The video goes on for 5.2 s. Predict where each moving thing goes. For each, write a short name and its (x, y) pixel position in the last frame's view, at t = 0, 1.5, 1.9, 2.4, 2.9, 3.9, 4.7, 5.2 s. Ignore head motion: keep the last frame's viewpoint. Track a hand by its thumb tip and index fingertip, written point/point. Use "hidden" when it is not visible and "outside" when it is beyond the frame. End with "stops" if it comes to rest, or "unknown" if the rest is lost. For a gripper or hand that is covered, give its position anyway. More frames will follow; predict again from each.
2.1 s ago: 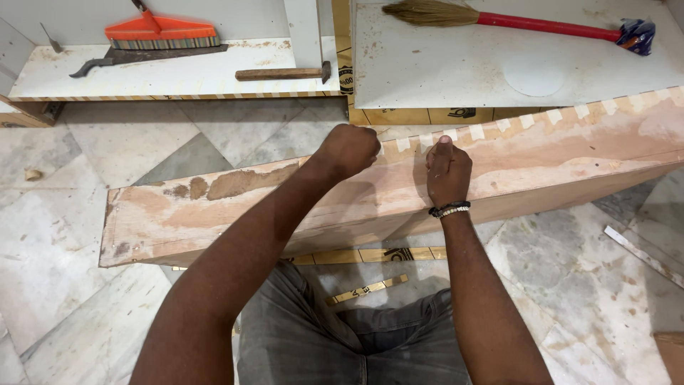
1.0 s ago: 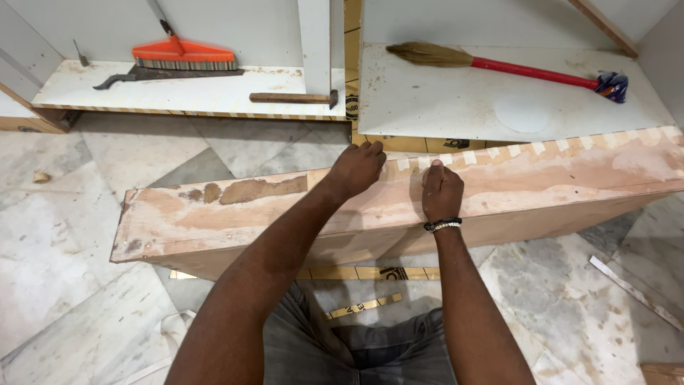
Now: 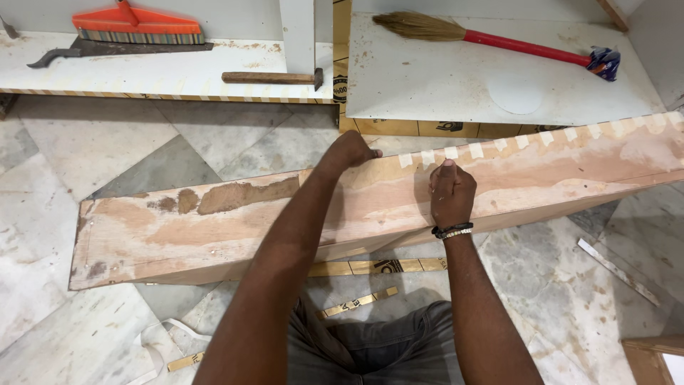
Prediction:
wad of white masking tape scraps: hidden (458, 159) (446, 171) (446, 171) (446, 172) (448, 172) (450, 171) (431, 191)
left hand: (383, 155)/(358, 160) (407, 172)/(412, 160) (402, 157)/(403, 158) (400, 161)/(403, 157) (405, 144)/(395, 141) (411, 152)/(407, 149) (394, 130)/(380, 136) (437, 177)/(425, 156)
right hand: (451, 159)/(435, 188) (462, 167)/(462, 148) (457, 165)/(446, 156) (455, 164)/(444, 156) (456, 164)/(446, 157) (458, 166)/(448, 158) (460, 161)/(450, 154) (443, 180)/(433, 183)

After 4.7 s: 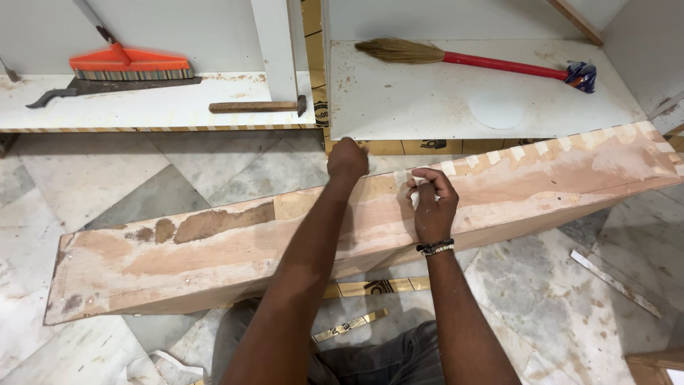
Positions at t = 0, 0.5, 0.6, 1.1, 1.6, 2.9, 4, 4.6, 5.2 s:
long plywood box: (383, 216) (383, 216) (383, 216) (369, 218) (365, 230) (355, 257) (335, 248) (335, 250) (345, 250)
wad of white masking tape scraps: (416, 190) (395, 211) (397, 221) (487, 257) hidden hidden hidden hidden hidden
left hand: (368, 149)/(355, 155) (398, 199)/(387, 178) (398, 222)/(390, 194) (340, 250)/(335, 211) (319, 258)/(322, 219) (366, 227)/(364, 225) (352, 197)/(334, 212) stops
right hand: (425, 180)/(415, 173) (406, 201)/(399, 202) (413, 218)/(405, 225) (518, 228)/(478, 233) (478, 223)/(467, 243) (446, 229)/(436, 239) (359, 222)/(366, 220) (376, 197)/(386, 201) (370, 200)/(384, 212)

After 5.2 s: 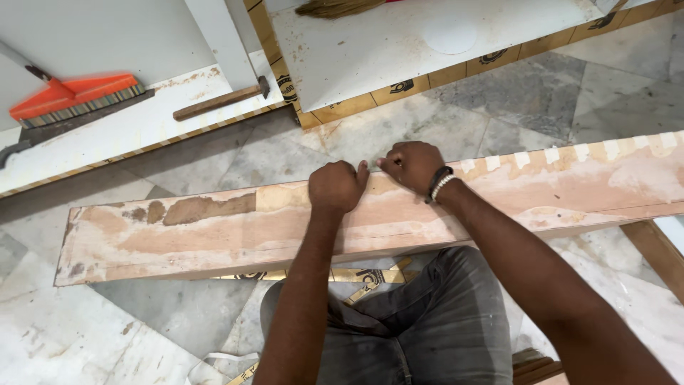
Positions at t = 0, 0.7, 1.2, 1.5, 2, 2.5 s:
right hand: (379, 163)/(394, 170) (396, 157)/(400, 156) (410, 177)/(410, 163) (402, 189)/(408, 170) (408, 177)/(410, 172) (403, 177)/(406, 172)

